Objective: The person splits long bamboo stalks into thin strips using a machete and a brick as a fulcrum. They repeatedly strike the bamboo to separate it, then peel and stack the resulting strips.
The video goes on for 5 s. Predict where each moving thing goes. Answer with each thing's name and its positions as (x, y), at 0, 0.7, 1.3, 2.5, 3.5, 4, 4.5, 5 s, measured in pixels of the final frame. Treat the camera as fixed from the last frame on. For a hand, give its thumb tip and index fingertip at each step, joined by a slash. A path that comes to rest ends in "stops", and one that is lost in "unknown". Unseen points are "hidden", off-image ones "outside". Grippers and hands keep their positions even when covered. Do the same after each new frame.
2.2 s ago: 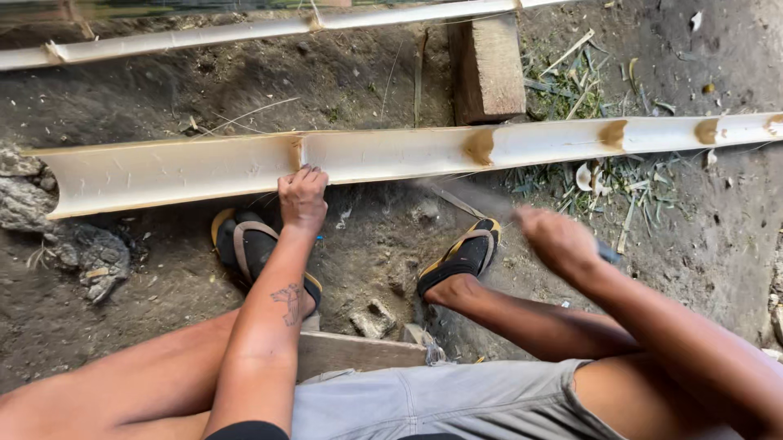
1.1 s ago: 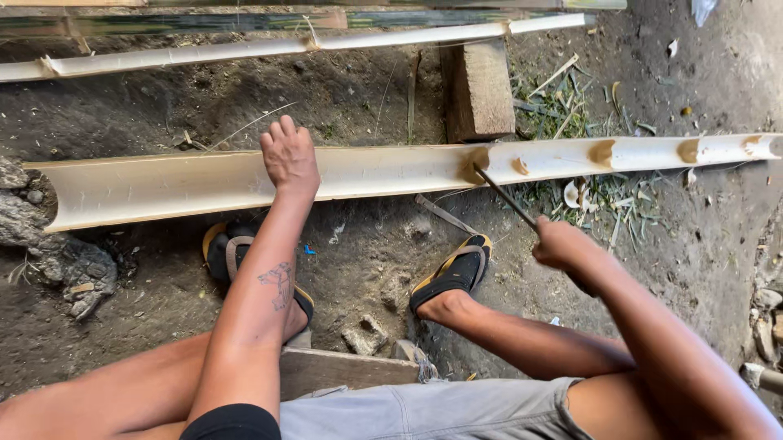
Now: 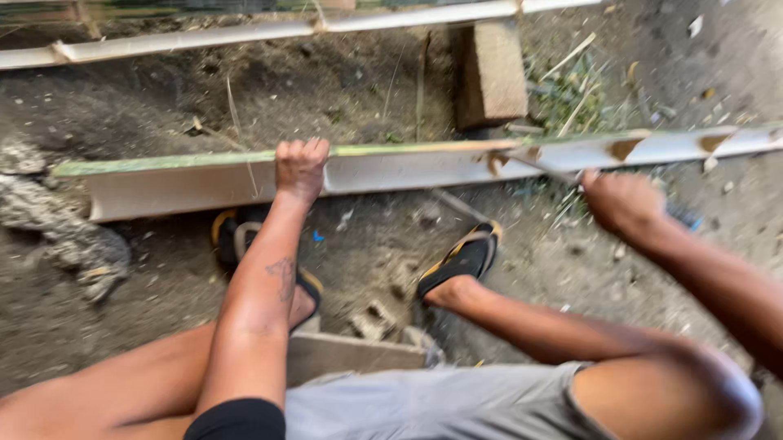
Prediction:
machete with blue handle: (575, 181) (477, 237) (486, 243) (489, 238) (587, 201) (554, 198) (584, 201) (603, 198)
wide split bamboo half: (398, 169) (412, 173) (424, 164) (429, 160) (368, 156) (359, 160) (424, 153) (424, 153)
left hand: (315, 153)/(319, 155) (318, 150)/(326, 146) (324, 155)/(321, 144) (331, 160)/(324, 141) (281, 184)/(300, 130) (337, 150)/(348, 139) (474, 170)/(470, 165) (515, 180)/(517, 171)
right hand: (563, 220)/(551, 213) (524, 234)/(526, 226) (532, 239)/(534, 231) (530, 250)/(533, 244) (589, 237)/(586, 224) (579, 226)/(583, 212) (590, 233)/(599, 226) (602, 222)/(614, 222)

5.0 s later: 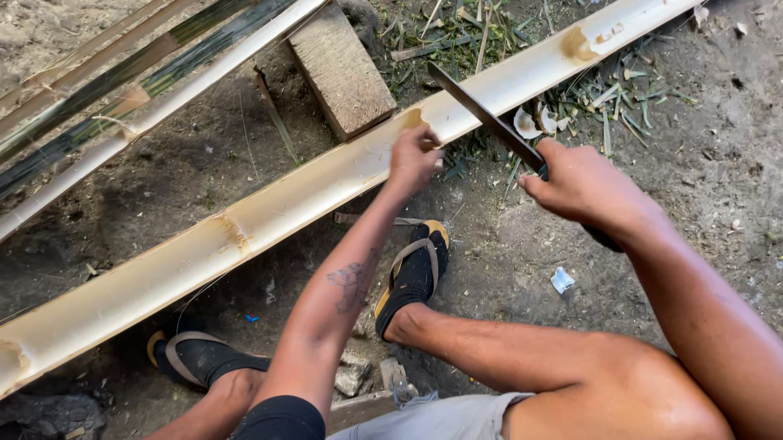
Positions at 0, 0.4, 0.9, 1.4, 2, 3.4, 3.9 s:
machete with blue handle: (519, 147) (517, 149) (482, 198) (369, 277) (338, 302) (452, 232) (485, 224)
wide split bamboo half: (336, 175) (336, 175) (303, 210) (279, 225) (280, 221) (295, 241) (334, 240)
left hand: (441, 150)/(440, 138) (377, 178)/(388, 181) (278, 248)/(272, 241) (271, 248)/(278, 244) (274, 240)/(274, 236) (170, 272)/(178, 265) (276, 257)/(265, 248)
right hand: (527, 178)/(545, 164) (527, 185)/(543, 166) (514, 205)/(503, 193) (426, 286)/(425, 270) (401, 329)/(406, 300) (482, 245)/(480, 235) (500, 256)/(505, 248)

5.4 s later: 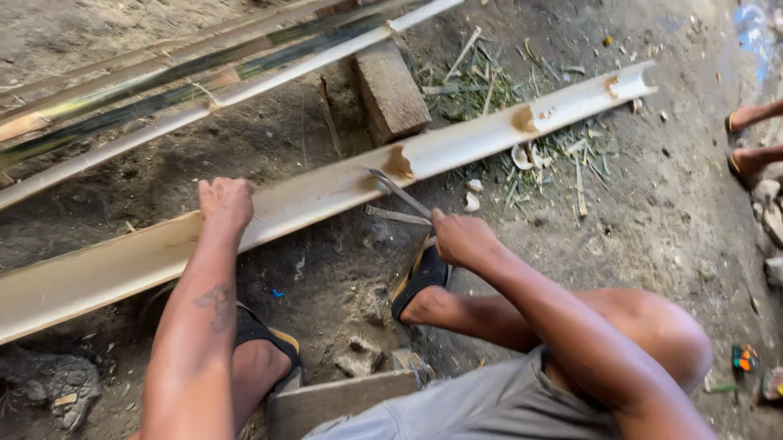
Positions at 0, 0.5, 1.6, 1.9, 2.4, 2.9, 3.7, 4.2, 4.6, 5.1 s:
machete with blue handle: (423, 211) (428, 216) (446, 178) (386, 253) (470, 170) (398, 228) (450, 205) (399, 224) (448, 193) (461, 206)
wide split bamboo half: (324, 196) (302, 197) (289, 198) (291, 192) (306, 184) (300, 191) (298, 191) (299, 184) (299, 181) (303, 179)
left hand: (240, 197)/(250, 195) (242, 191)/(248, 198) (244, 191)/(246, 192) (238, 188)/(242, 187) (241, 184)/(246, 183) (242, 184)/(248, 185) (239, 185)/(244, 184) (239, 187)/(242, 183) (234, 188)/(238, 185) (238, 183)/(243, 181)
right hand: (450, 233)/(447, 219) (457, 226)/(458, 217) (472, 190)/(475, 182) (428, 238)/(423, 230) (497, 185)/(498, 181) (443, 243)/(446, 240) (479, 221)/(481, 210) (440, 244)/(440, 236) (485, 228)/(483, 217) (484, 224)/(484, 222)

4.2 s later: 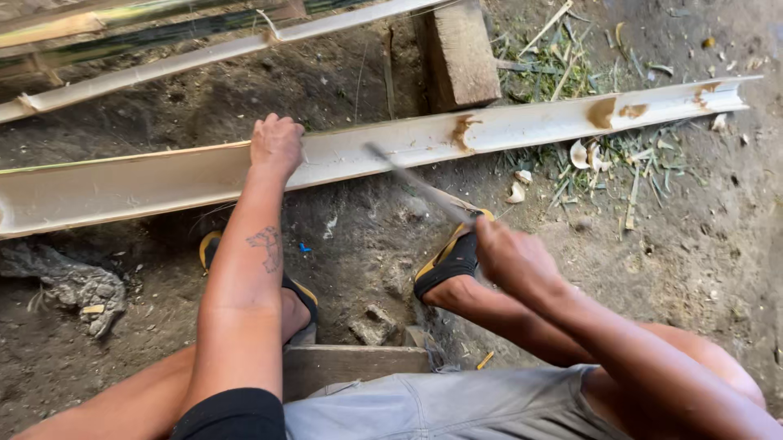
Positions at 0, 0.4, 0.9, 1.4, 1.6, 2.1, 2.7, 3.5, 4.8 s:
machete with blue handle: (453, 210) (508, 187) (521, 202) (529, 187) (506, 183) (487, 196) (499, 208) (418, 265) (514, 200)
wide split bamboo half: (355, 153) (355, 150) (361, 148) (334, 153) (341, 148) (313, 151) (313, 166) (318, 166) (304, 169)
left hand: (298, 146)/(301, 143) (292, 146)/(297, 145) (297, 143)/(302, 141) (368, 182)/(365, 162) (355, 180)/(355, 171) (149, 195)/(147, 190) (330, 199)/(332, 198) (338, 191)/(338, 192) (267, 152)/(278, 153)
right hand: (493, 238)/(494, 230) (543, 229)/(543, 218) (542, 225)/(543, 223) (550, 218)/(559, 207) (525, 216)/(537, 204) (513, 220)/(514, 205) (519, 228)/(521, 218) (474, 272)/(477, 254) (531, 224)/(536, 216)

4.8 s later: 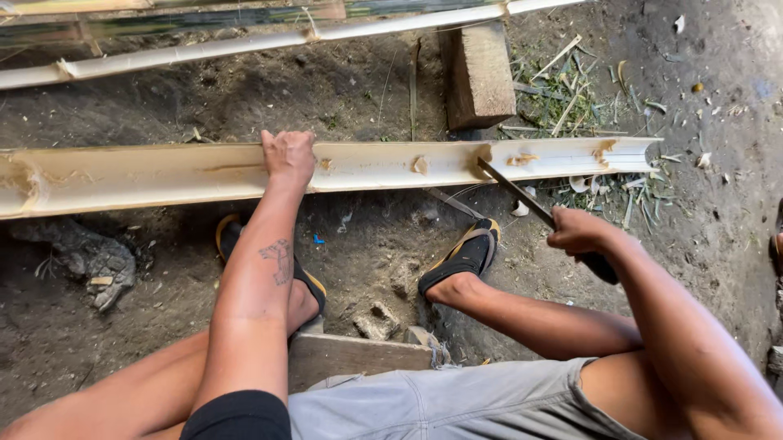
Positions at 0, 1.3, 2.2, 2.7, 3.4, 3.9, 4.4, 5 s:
machete with blue handle: (541, 213) (522, 198) (599, 237) (557, 220) (565, 266) stops
wide split bamboo half: (330, 166) (335, 174) (350, 164) (337, 142) (297, 181) (284, 182) (285, 202) (291, 215)
left hand: (297, 146)/(307, 149) (312, 157)/(319, 152) (317, 156)/(308, 140) (333, 148)/(333, 122) (248, 154)/(261, 154) (245, 141)/(249, 139) (361, 180)/(363, 175) (399, 196)/(400, 194)
right hand: (551, 238)/(556, 231) (550, 219)/(547, 215) (594, 251)/(600, 251) (514, 238)/(545, 231) (455, 177)/(450, 169) (399, 189)/(384, 167) (532, 223)/(521, 222) (496, 205)/(479, 189)

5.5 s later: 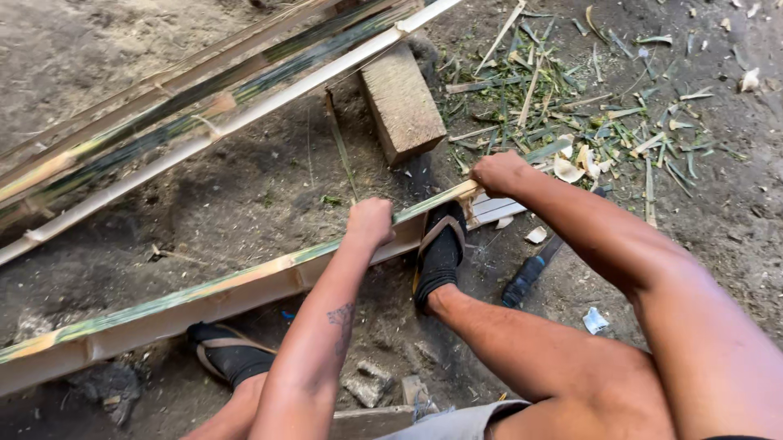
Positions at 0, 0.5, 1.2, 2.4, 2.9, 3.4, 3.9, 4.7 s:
wide split bamboo half: (288, 279) (221, 284) stops
thin green bamboo strip: hidden (320, 233) (208, 275) (92, 250) (167, 233) (237, 200) (306, 218) (294, 221)
left hand: (382, 229)/(382, 220) (309, 232)/(302, 242) (171, 271)/(164, 272) (55, 271)/(14, 273) (174, 244)/(168, 236) (222, 216)/(203, 219) (270, 203)/(253, 193) (8, 311)/(38, 304)
right hand: (492, 182)/(485, 185) (515, 148)/(523, 147) (362, 193)/(393, 193) (408, 95)/(430, 107) (345, 148)/(344, 141) (442, 138)/(402, 94) (381, 202)/(391, 185) (405, 193)/(415, 185)

